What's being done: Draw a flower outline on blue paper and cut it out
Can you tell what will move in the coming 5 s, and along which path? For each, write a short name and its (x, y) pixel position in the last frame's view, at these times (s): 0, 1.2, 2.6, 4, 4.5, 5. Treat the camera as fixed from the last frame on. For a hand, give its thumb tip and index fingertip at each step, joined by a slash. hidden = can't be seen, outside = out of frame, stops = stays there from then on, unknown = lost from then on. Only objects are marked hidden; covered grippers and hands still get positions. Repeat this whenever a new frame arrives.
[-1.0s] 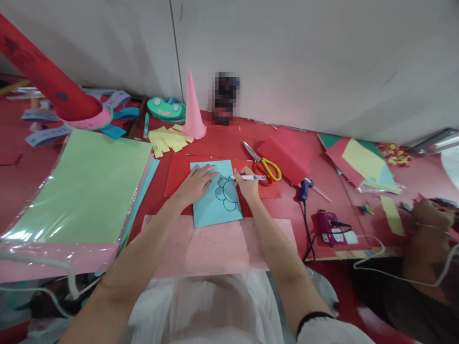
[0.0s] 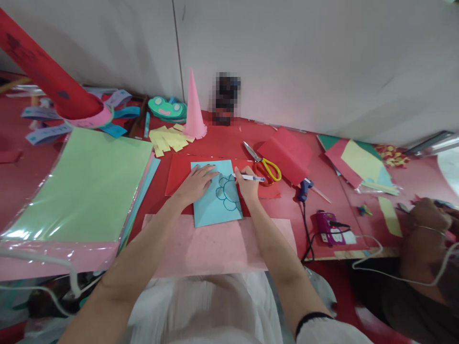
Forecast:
white marker pen: (250, 178) (250, 177) (250, 178) (257, 172) (245, 171) (243, 155)
right hand: (236, 168)/(242, 178) (238, 166)/(242, 178) (239, 166)/(243, 178) (246, 164)/(248, 165) (243, 168)/(240, 158) (246, 160)/(247, 153)

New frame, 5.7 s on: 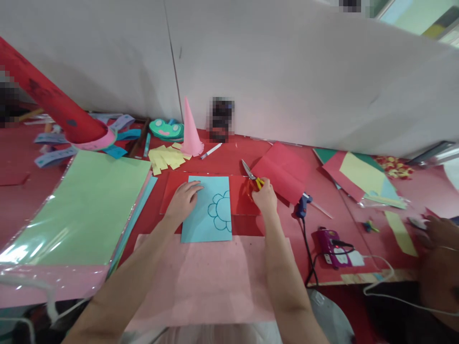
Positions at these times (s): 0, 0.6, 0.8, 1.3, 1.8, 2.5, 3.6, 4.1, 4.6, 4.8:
light blue paper with flower drawing: (207, 208) (206, 210) (204, 211) (204, 208) (221, 181) (226, 164) (209, 153) (215, 150) (229, 159) (230, 160)
scissors with yellow and orange handles: (255, 179) (238, 177) (233, 180) (231, 179) (262, 180) (258, 180) (248, 182) (250, 181) (254, 184) (256, 185)
left hand: (195, 193)/(205, 189) (194, 194)/(205, 189) (193, 194)/(205, 189) (190, 191)/(201, 183) (186, 183)/(186, 174) (210, 184)/(209, 184) (209, 172)/(212, 178) (218, 170)/(217, 174) (222, 177)/(217, 179) (206, 165)/(210, 176)
right hand: (256, 190)/(260, 178) (233, 186)/(237, 178) (228, 190)/(232, 178) (229, 191)/(234, 176) (248, 182)/(260, 179) (245, 183)/(258, 179) (239, 181)/(241, 181) (238, 181)/(242, 181) (240, 183)/(248, 179) (242, 182)/(248, 180)

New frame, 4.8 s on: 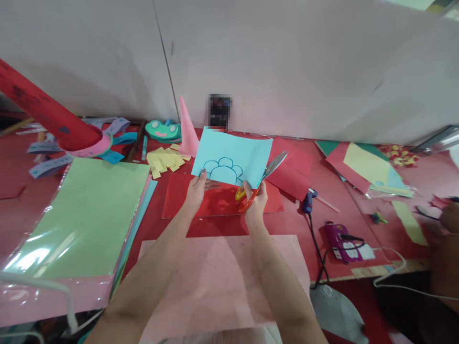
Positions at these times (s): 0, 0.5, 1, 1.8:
light blue paper with flower drawing: (231, 159) (228, 157) (227, 159) (203, 140)
scissors with yellow and orange handles: (260, 183) (269, 183) (268, 182) (241, 183)
left hand: (207, 166)/(211, 176) (213, 169)/(212, 175) (224, 176)/(221, 180) (206, 163)/(210, 166)
right hand: (245, 181)/(251, 178) (255, 180)/(266, 175) (254, 180)/(266, 175) (235, 186)/(232, 178)

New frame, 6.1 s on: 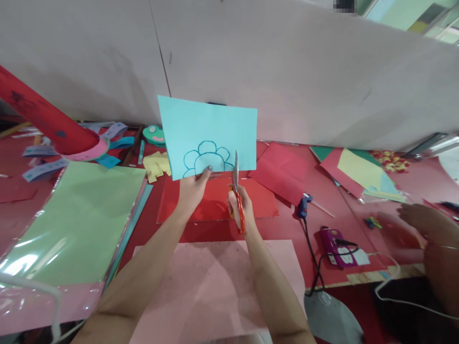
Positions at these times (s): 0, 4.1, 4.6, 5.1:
light blue paper with flower drawing: (209, 140) (214, 132) stops
scissors with yellow and orange handles: (236, 190) (227, 193) stops
right hand: (229, 192)/(228, 187) (220, 203)/(218, 191) unknown

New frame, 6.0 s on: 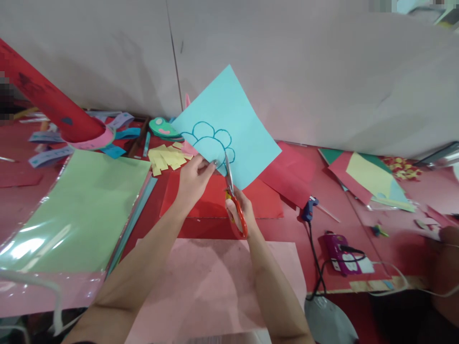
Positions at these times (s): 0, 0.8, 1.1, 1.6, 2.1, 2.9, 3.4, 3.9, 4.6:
light blue paper with flower drawing: (228, 128) (230, 133) (229, 134) (234, 136) (237, 142) (238, 144) (238, 145) (236, 146) (219, 150)
left hand: (217, 162)/(213, 167) (214, 160)/(209, 168) (214, 159)/(209, 167) (217, 159)/(211, 166) (217, 164)/(214, 169) (218, 164)/(213, 169) (217, 165)/(214, 168) (215, 164)/(213, 166) (216, 160)/(212, 155)

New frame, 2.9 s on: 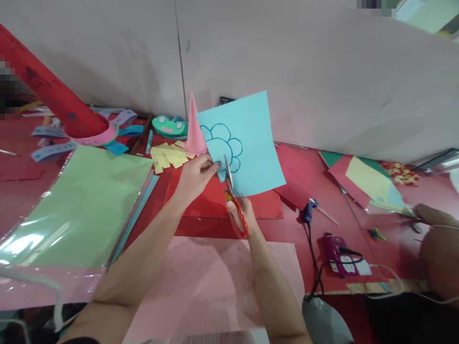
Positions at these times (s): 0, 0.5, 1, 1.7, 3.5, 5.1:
light blue paper with flower drawing: (241, 144) (241, 144) (239, 146) (222, 150) (235, 174) (231, 135)
scissors with yellow and orange handles: (231, 192) (231, 192) (230, 192) (234, 192) (278, 189) (249, 189)
left hand: (220, 164)/(216, 168) (219, 164)/(217, 167) (218, 163)/(215, 165) (219, 159)/(215, 154) (220, 179)/(218, 176) (205, 152)/(199, 145)
right hand: (225, 199)/(222, 193) (224, 200)/(222, 193) (224, 200)/(222, 194) (231, 202)/(224, 188) (264, 185)/(268, 178) (241, 191)/(236, 186)

